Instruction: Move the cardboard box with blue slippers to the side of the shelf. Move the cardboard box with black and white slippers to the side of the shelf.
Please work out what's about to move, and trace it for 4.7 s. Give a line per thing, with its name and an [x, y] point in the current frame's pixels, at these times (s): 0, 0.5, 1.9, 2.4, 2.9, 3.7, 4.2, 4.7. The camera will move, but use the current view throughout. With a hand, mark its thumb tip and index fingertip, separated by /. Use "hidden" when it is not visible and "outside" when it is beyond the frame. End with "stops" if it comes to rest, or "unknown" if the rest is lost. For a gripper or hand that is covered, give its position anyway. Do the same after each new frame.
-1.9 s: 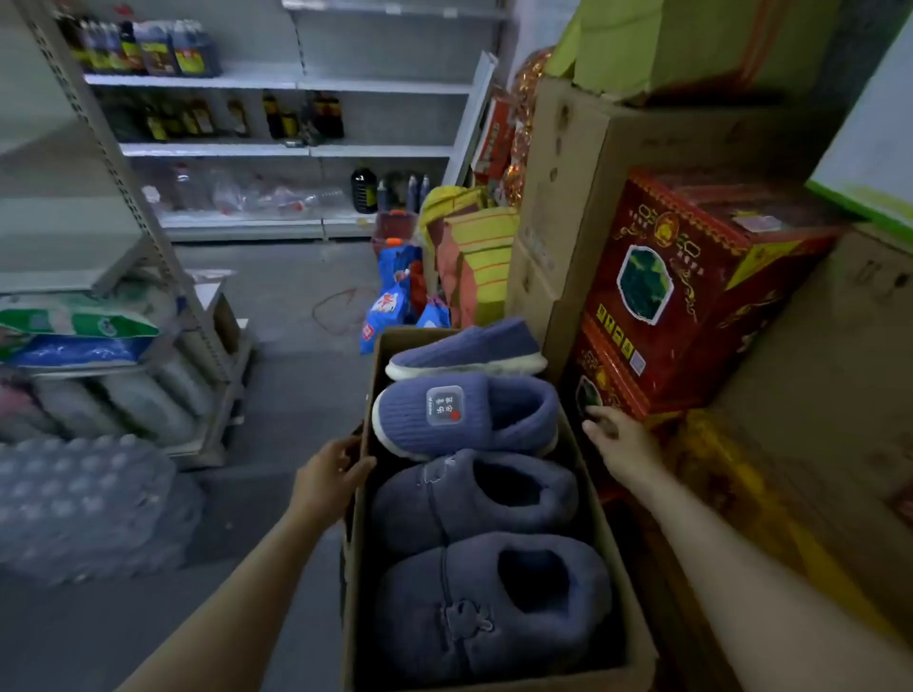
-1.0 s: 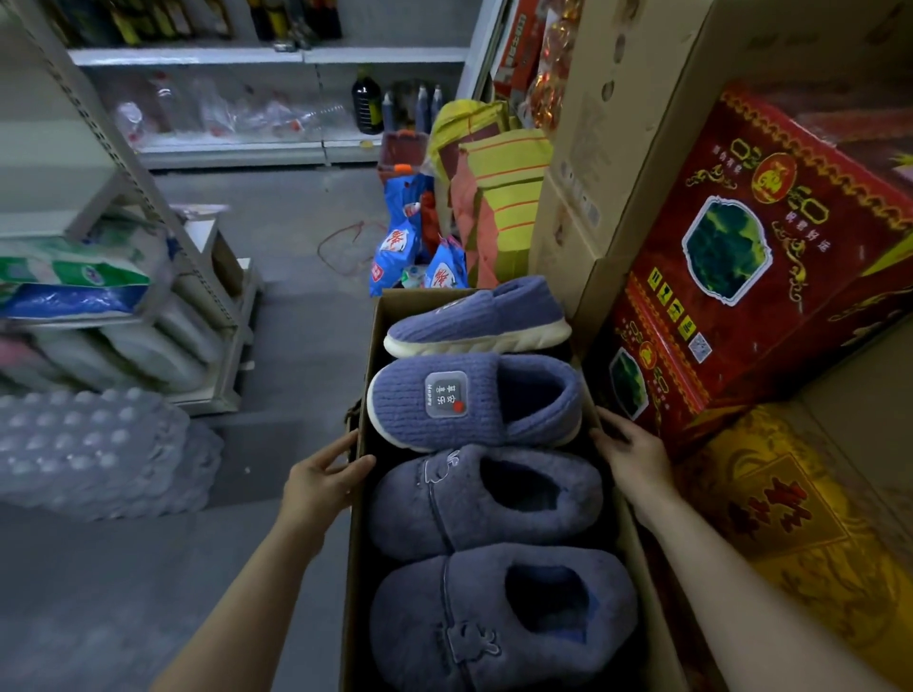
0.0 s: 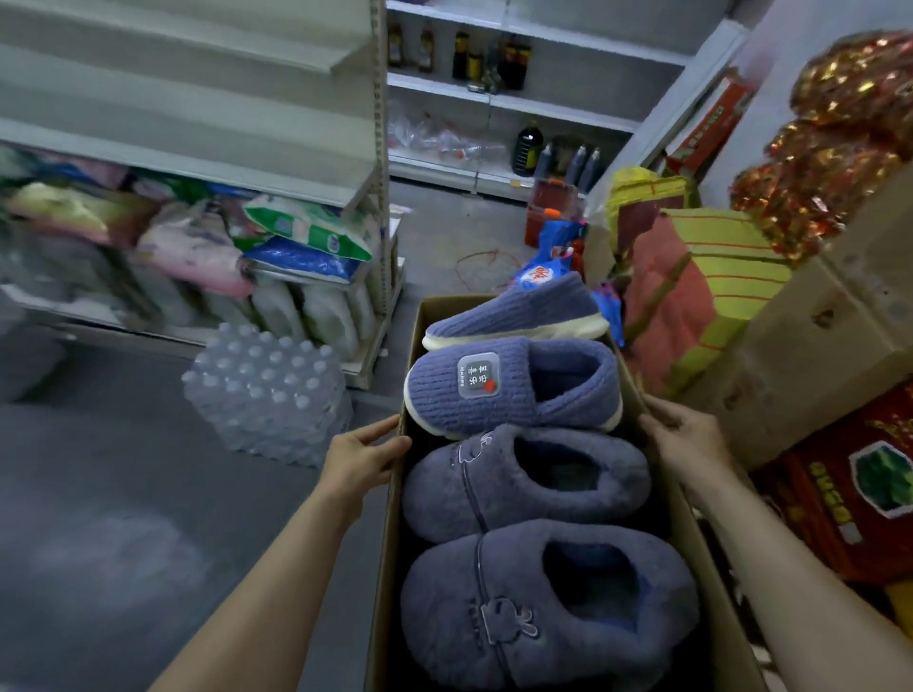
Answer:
cardboard box of blue slippers: [531, 478] [373, 395] [258, 358] [263, 360] [259, 353] [260, 343] stops
left hand: [411, 442]/[406, 417] [255, 366]/[244, 350] [199, 355]/[178, 363] [207, 361]/[187, 368] [188, 337]/[169, 355] [215, 143]/[195, 116] [400, 187]/[382, 143] [578, 276]/[561, 223]
right hand: [640, 424]/[637, 405] [430, 309]/[425, 297] [262, 272]/[251, 268] [263, 273]/[251, 268] [270, 269]/[266, 264] [273, 121]/[278, 96] [467, 172]/[476, 133] [657, 284]/[673, 237]

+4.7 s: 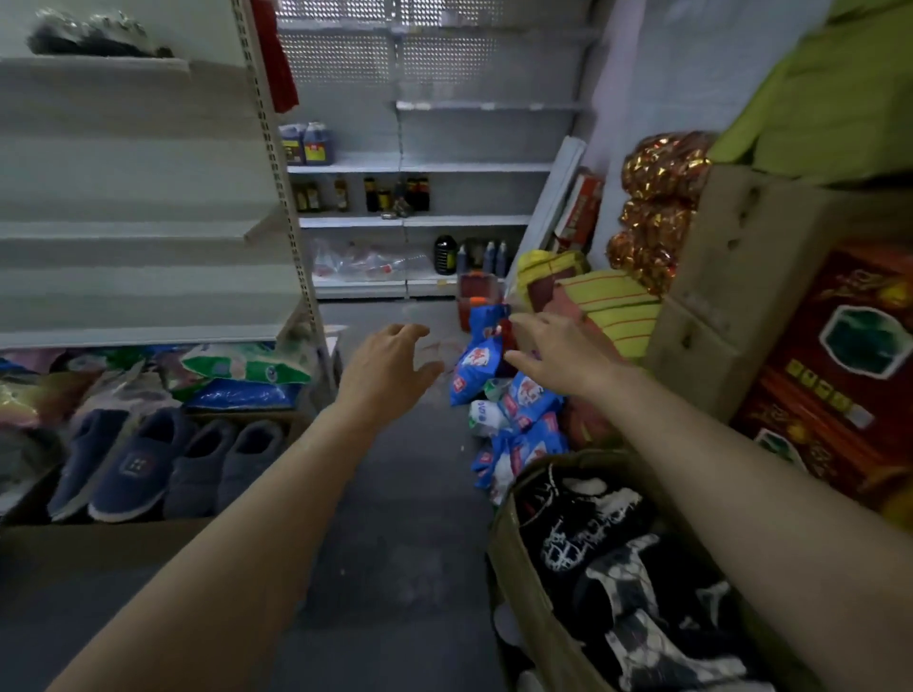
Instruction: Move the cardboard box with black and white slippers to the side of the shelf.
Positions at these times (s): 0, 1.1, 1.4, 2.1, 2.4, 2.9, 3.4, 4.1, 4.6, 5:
cardboard box of black and white slippers: [642, 585] [666, 575] [653, 570] [642, 573] [644, 570] [634, 575] [557, 605] outside outside outside
left hand: [442, 360]/[423, 323] [576, 597]/[540, 589] [569, 602]/[541, 595] [555, 612]/[533, 589] [547, 604]/[532, 594] [523, 609]/[515, 602] [441, 663]/[423, 641] outside outside outside
right hand: [506, 351]/[513, 314] [728, 530]/[728, 519] [723, 539]/[724, 522] [700, 527]/[692, 509] [699, 522]/[689, 501] [695, 514]/[685, 495] [624, 525]/[615, 503] [304, 579]/[291, 553] [31, 553]/[10, 538] outside

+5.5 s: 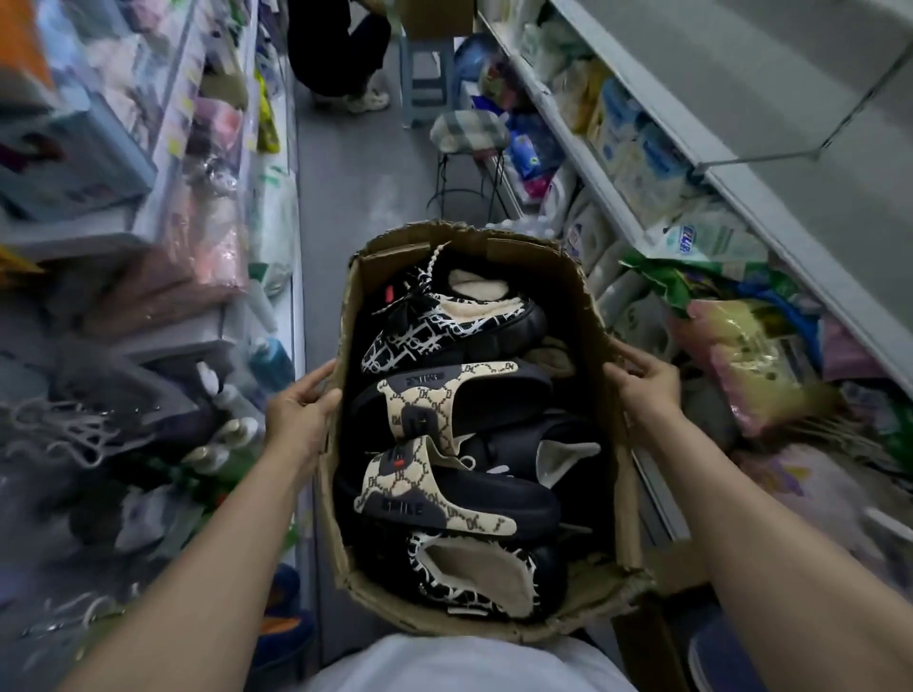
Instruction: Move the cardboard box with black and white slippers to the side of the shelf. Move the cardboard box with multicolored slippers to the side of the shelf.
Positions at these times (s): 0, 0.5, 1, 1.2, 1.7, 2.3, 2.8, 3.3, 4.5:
cardboard box of black and white slippers: [482, 428] [500, 256] [514, 198] [525, 195] [538, 199] [541, 195] [556, 139] [556, 139] hidden
left hand: [339, 398]/[334, 363] [399, 252]/[396, 223] [432, 203]/[430, 180] [449, 203]/[444, 184] [474, 210]/[472, 191] [494, 187]/[476, 194] [646, 101]/[669, 76] outside unknown
right hand: [603, 368]/[606, 342] [596, 227]/[600, 211] [595, 186]/[598, 175] [595, 184]/[597, 176] [598, 192]/[597, 182] [602, 196]/[612, 189] [730, 119]/[751, 113] outside unknown

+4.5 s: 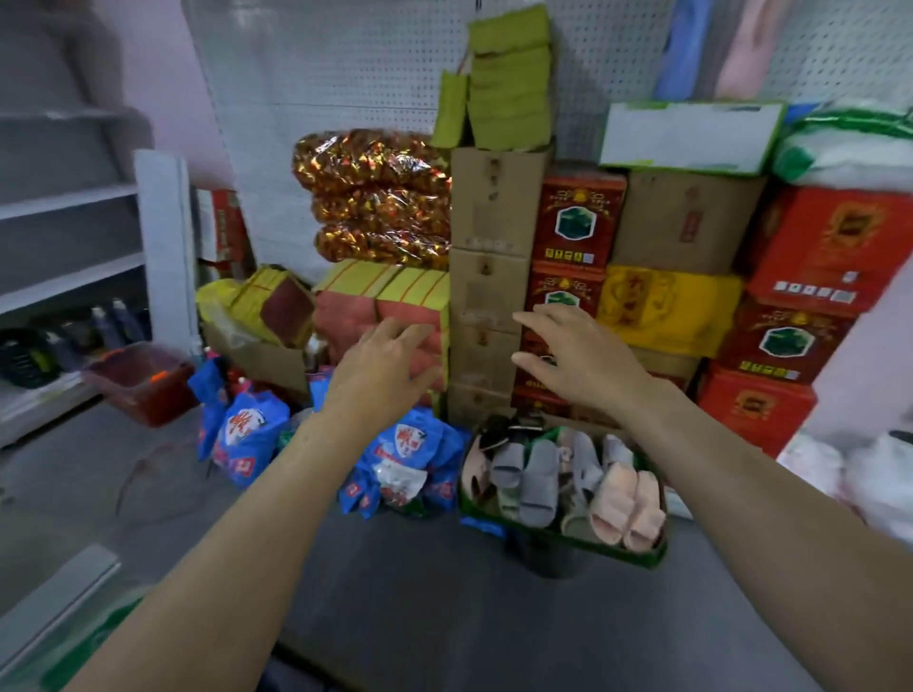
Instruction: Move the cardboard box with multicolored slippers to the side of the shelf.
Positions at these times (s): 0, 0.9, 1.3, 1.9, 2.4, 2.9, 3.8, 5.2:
cardboard box of multicolored slippers: [564, 485] [564, 485] [564, 485] [564, 485] [564, 485] [557, 476] [562, 474] [610, 557]
black slide slipper: [495, 431] [495, 431] [495, 431] [495, 431] [495, 431] [492, 433] [493, 432] [474, 586]
black slide slipper: [528, 425] [528, 425] [528, 425] [528, 425] [528, 425] [522, 425] [520, 427] [511, 519]
left hand: [438, 368]/[426, 326] [577, 304]/[558, 285] [543, 306]/[527, 292] [542, 396]/[523, 398] [570, 490]/[562, 509] [559, 524]/[548, 535] [561, 523]/[546, 529] outside
right hand: [515, 352]/[517, 310] [617, 287]/[606, 266] [579, 291]/[566, 277] [566, 351]/[555, 350] [570, 400]/[564, 399] [561, 420]/[552, 416] [560, 418]/[551, 411] [537, 446]/[518, 446]

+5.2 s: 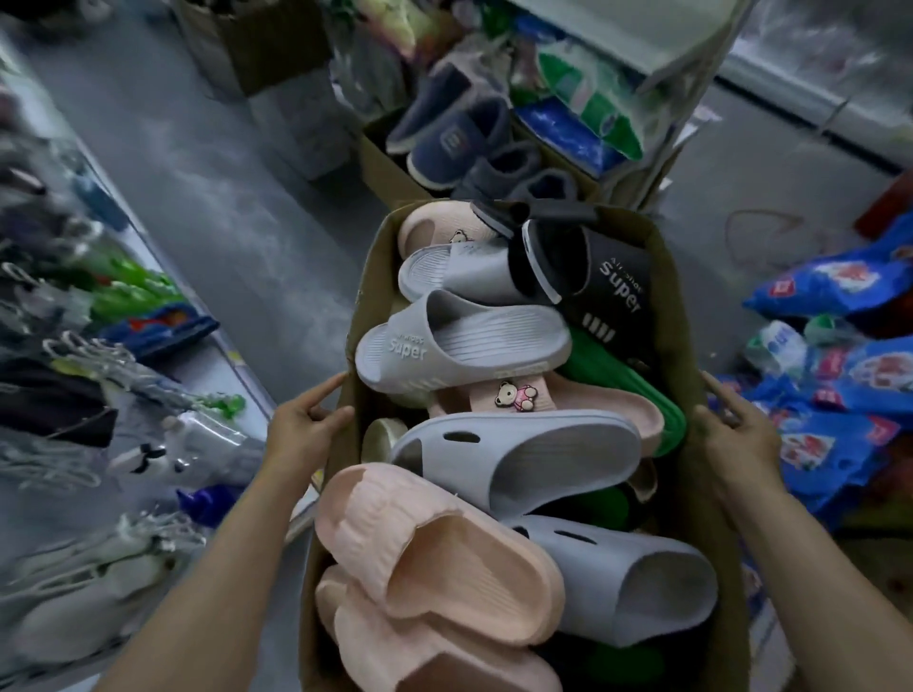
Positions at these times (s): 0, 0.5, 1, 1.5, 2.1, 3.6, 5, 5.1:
cardboard box of multicolored slippers: [521, 449] [371, 310] [290, 176] [197, 89] outside outside outside outside
black slide slipper: [535, 217] [292, 40] outside outside outside outside outside outside
black slide slipper: [588, 278] [354, 85] outside outside outside outside outside outside
left hand: [351, 410]/[344, 370] [177, 280]/[152, 245] [105, 162]/[78, 139] [28, 55]/[7, 37] outside outside outside outside
right hand: [702, 411]/[705, 377] [495, 185]/[493, 153] [352, 47]/[338, 23] outside outside outside outside outside

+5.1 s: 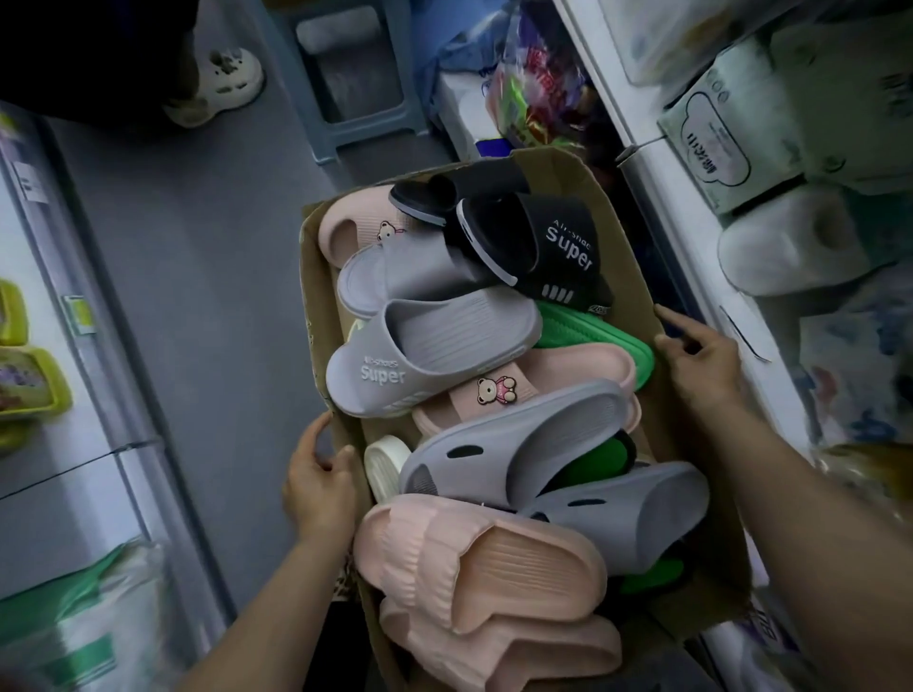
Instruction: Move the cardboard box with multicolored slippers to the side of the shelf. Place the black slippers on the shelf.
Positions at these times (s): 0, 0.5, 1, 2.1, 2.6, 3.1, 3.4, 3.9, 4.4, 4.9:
black slide slipper: [459, 188] [467, 204] [462, 205] [496, 216] [548, 250] hidden hidden hidden hidden hidden
black slide slipper: [531, 248] [548, 264] [545, 261] [567, 283] [649, 343] hidden hidden hidden hidden hidden
left hand: [345, 445]/[327, 413] [367, 477]/[346, 450] [354, 429]/[316, 416] [476, 158]/[431, 178] [540, 211]/[522, 186] unknown
right hand: [658, 337]/[657, 307] [664, 340]/[665, 310] [672, 329]/[689, 316] [560, 262]/[573, 297] [643, 341]/[718, 351] unknown

